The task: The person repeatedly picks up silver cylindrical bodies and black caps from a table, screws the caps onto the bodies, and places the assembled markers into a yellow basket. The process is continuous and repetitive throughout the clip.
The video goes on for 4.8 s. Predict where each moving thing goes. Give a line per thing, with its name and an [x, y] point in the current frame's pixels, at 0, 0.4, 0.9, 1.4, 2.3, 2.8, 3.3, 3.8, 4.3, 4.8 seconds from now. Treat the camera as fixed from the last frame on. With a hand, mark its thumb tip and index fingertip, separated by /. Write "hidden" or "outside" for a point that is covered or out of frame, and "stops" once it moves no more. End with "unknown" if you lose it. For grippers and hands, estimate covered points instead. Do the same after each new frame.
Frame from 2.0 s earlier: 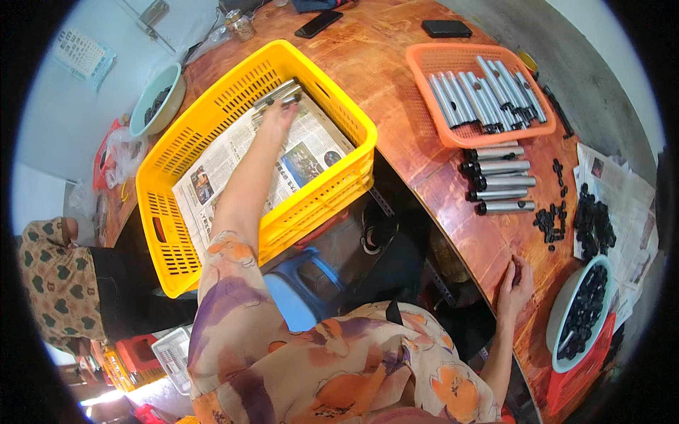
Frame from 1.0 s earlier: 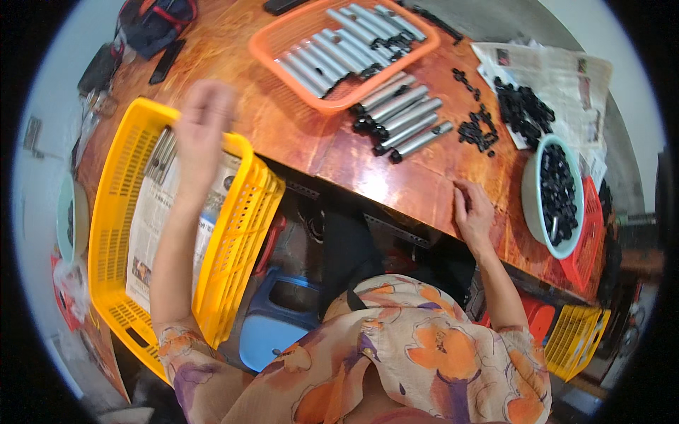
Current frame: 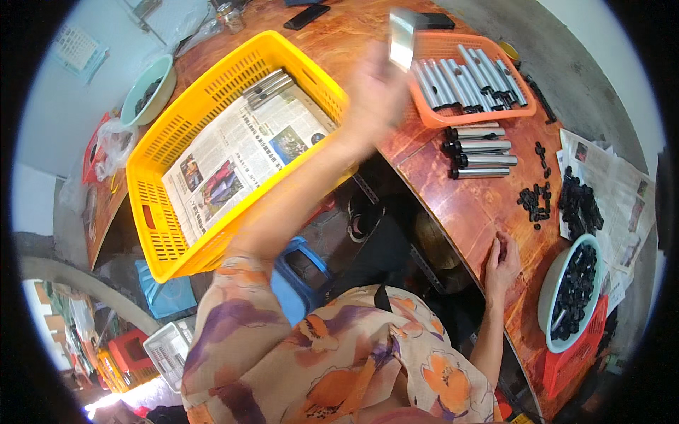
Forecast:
silver tube with black cap: [401, 40] [268, 98] [274, 97] stops
silver tube with black cap: [480, 173] [480, 173] [480, 173] [480, 173] [493, 179] [494, 183] [312, 52] [278, 99] [272, 104] [272, 113]
silver tube with black cap: [486, 161] [486, 161] [486, 161] [486, 161] hidden hidden [485, 186] [486, 191] stops
left hand: [410, 73]/[405, 66] [262, 91]/[266, 92] [278, 93]/[276, 96] [260, 82]/[273, 81] [505, 178]/[505, 158] [510, 191]/[503, 164] [297, 33]/[317, 40] [286, 107]/[282, 96] [274, 94]/[266, 90] [266, 118]/[252, 125]
right hand: [500, 240]/[501, 235] [499, 240]/[501, 234] [502, 243]/[503, 237] [498, 239]/[500, 233] [500, 239]/[501, 232] [489, 231]/[501, 219] [470, 209]/[490, 186] stops

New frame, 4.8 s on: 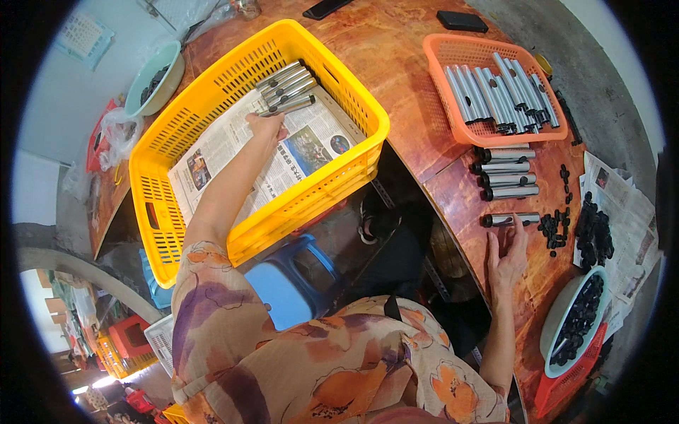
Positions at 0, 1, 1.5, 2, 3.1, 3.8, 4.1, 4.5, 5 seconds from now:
silver tube with black cap: [509, 219] [595, 310] [564, 270] [584, 290] [299, 111] stops
silver tube with black cap: [509, 193] [509, 193] [509, 193] [509, 193] [509, 193] [509, 193] [509, 193] [506, 192] [503, 208]
left hand: [280, 112]/[265, 118] [282, 80]/[277, 81] [518, 227]/[534, 215] [519, 223]/[534, 201] [279, 110]/[282, 111] [288, 112]/[293, 110] [290, 106]/[296, 106] [333, 84]/[334, 81] [496, 244]/[490, 238]
right hand: [495, 233]/[516, 215] outside unknown

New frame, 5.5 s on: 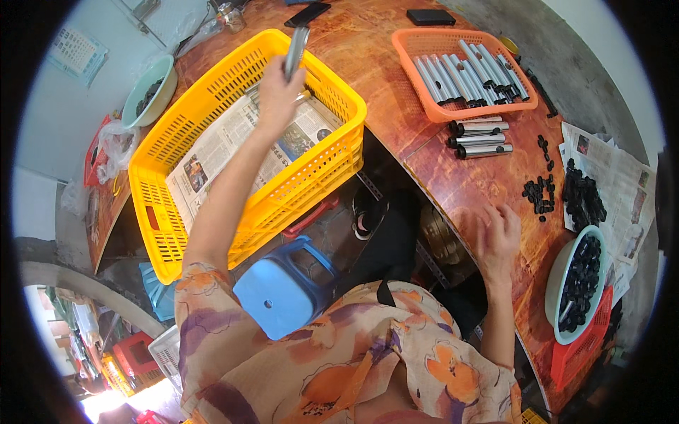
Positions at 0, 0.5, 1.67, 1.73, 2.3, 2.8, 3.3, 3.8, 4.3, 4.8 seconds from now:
silver tube with black cap: [295, 53] [293, 109] [294, 116] stops
silver tube with black cap: [484, 152] [484, 152] [484, 152] [484, 152] [484, 152] [484, 152] [481, 167] [412, 133] [284, 108] [300, 115]
silver tube with black cap: [476, 140] [476, 140] [476, 140] [476, 140] [476, 140] [476, 140] [476, 140] [476, 140] [480, 168] [480, 170]
left hand: [305, 72]/[297, 68] [293, 117]/[292, 109] [233, 94]/[237, 93] [239, 92]/[242, 92] [239, 93]/[242, 96] [236, 91]/[240, 92] [359, 117]/[366, 114] [427, 142]/[432, 154] [284, 114]/[279, 106] [306, 120]/[303, 108]
right hand: [484, 220]/[491, 206] [500, 232]/[505, 223] [500, 235]/[506, 225] [501, 235]/[506, 226] [500, 232]/[505, 224] [506, 200]/[515, 186] [498, 178]/[503, 166] [429, 197]/[444, 164] [472, 182]/[489, 158] [482, 182]/[491, 159]

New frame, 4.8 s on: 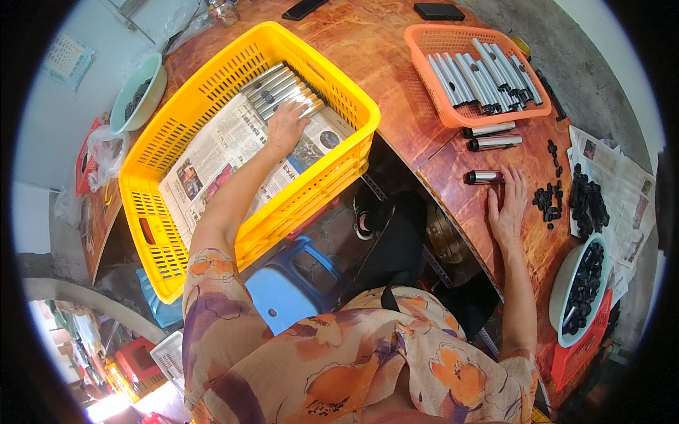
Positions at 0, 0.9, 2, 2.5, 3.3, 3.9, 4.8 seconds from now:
silver tube with black cap: [492, 177] [372, 77] [309, 124] [315, 127] [311, 130] [311, 130] hidden
silver tube with black cap: [494, 143] [494, 143] [494, 143] [494, 143] [415, 158] [317, 132] [312, 125]
left hand: [308, 119]/[305, 107] [379, 98]/[381, 105] [303, 137]/[298, 125] [295, 134]/[290, 124] [441, 183]/[453, 183] [316, 142]/[311, 130] [310, 139]/[305, 132]
right hand: [494, 190]/[505, 167] [466, 209]/[481, 183] [502, 229]/[510, 217] [507, 178]/[519, 159] [447, 218]/[463, 182] [497, 225]/[506, 211] [497, 148]/[501, 129]

